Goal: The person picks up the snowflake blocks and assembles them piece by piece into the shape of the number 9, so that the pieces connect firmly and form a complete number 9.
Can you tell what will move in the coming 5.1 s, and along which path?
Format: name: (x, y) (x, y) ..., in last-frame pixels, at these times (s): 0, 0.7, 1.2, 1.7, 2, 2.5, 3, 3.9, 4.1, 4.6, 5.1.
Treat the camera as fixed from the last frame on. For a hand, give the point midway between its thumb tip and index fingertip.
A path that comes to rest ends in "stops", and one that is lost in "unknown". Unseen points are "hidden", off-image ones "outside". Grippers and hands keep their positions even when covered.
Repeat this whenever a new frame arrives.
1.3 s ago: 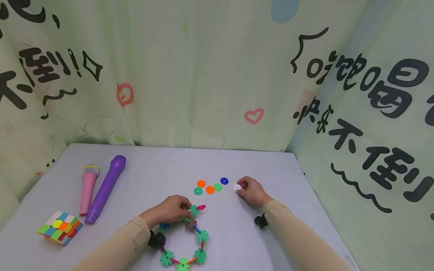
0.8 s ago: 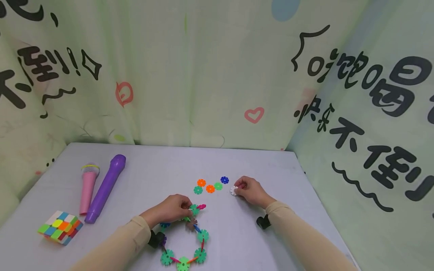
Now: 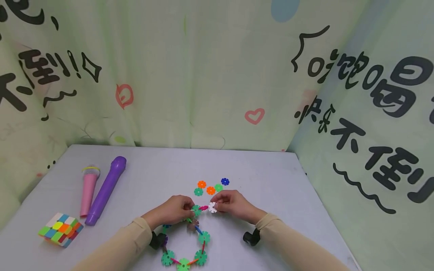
multicolored snowflake block ring with tail: (185, 238) (185, 239) (184, 239) (182, 240) (183, 240) (179, 243) (178, 242) stops
white snowflake block: (212, 207) (212, 208) (209, 208) (207, 208) (207, 208) (204, 210) (201, 209) stops
right hand: (219, 203) (218, 203) (216, 203) (214, 204) (214, 204) (212, 204) (225, 197) (232, 181) (231, 181) (232, 182) (233, 187)

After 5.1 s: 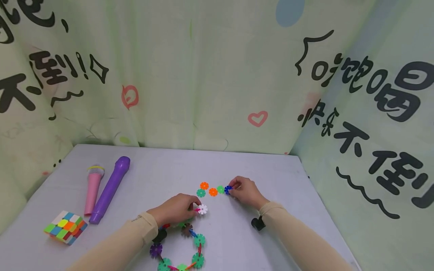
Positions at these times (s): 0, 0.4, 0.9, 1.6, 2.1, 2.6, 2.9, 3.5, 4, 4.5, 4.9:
dark blue snowflake block: (228, 190) (214, 206) (207, 209) (205, 209) (206, 208) (203, 210) stops
light green snowflake block: (220, 189) (220, 189) (220, 189) (220, 189) (220, 189) (220, 189) (221, 189) (224, 191) (220, 202) (218, 209) (212, 215)
right hand: (235, 188) (222, 205) (216, 209) (213, 209) (213, 209) (230, 193) (228, 188) (231, 190) (228, 199) (225, 205) (220, 211)

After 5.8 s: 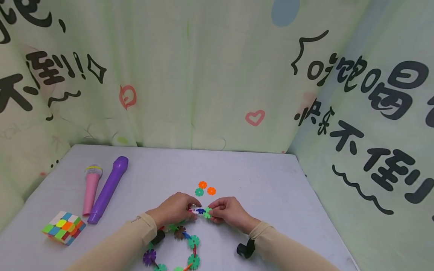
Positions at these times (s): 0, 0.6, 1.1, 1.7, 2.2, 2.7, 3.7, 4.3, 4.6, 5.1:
right hand: (215, 208) (216, 207) (217, 204) (217, 208) (214, 210) (215, 209) (214, 210) (214, 210) (215, 209) (223, 192)

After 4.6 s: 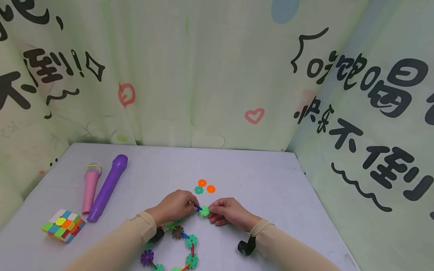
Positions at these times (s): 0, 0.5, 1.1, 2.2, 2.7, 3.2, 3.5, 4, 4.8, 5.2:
orange snowflake block: (211, 189) (211, 189) (212, 190) (215, 211) (212, 213) (211, 210) (211, 209) stops
right hand: (215, 207) (223, 190) (219, 189) (222, 210) (221, 211) (219, 209) stops

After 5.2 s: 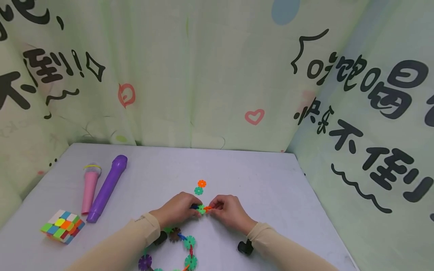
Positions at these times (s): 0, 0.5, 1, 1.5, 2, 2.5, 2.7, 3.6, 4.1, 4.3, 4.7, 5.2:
orange snowflake block: (201, 184) (201, 184) (202, 183) (206, 187) (215, 199) (218, 214) (215, 215) stops
right hand: (215, 209) (220, 198) (210, 183) (213, 186) (222, 196) (225, 209) (222, 210) (219, 209) (220, 205) (220, 196) (209, 188) (206, 191)

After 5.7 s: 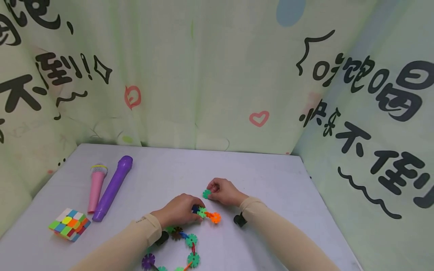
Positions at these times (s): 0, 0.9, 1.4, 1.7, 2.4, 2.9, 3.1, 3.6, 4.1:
teal green snowflake block: (207, 194) (226, 214) (225, 219) (224, 219) (223, 218) (223, 215) (222, 217) (222, 220) (222, 222)
left hand: (210, 213) (210, 213) (210, 213) (210, 213) (209, 212) (210, 212) (210, 212) (205, 211) (185, 220)
right hand: (215, 193) (234, 212) (235, 218) (233, 219) (231, 218) (230, 217) (229, 218) (230, 220) (225, 212)

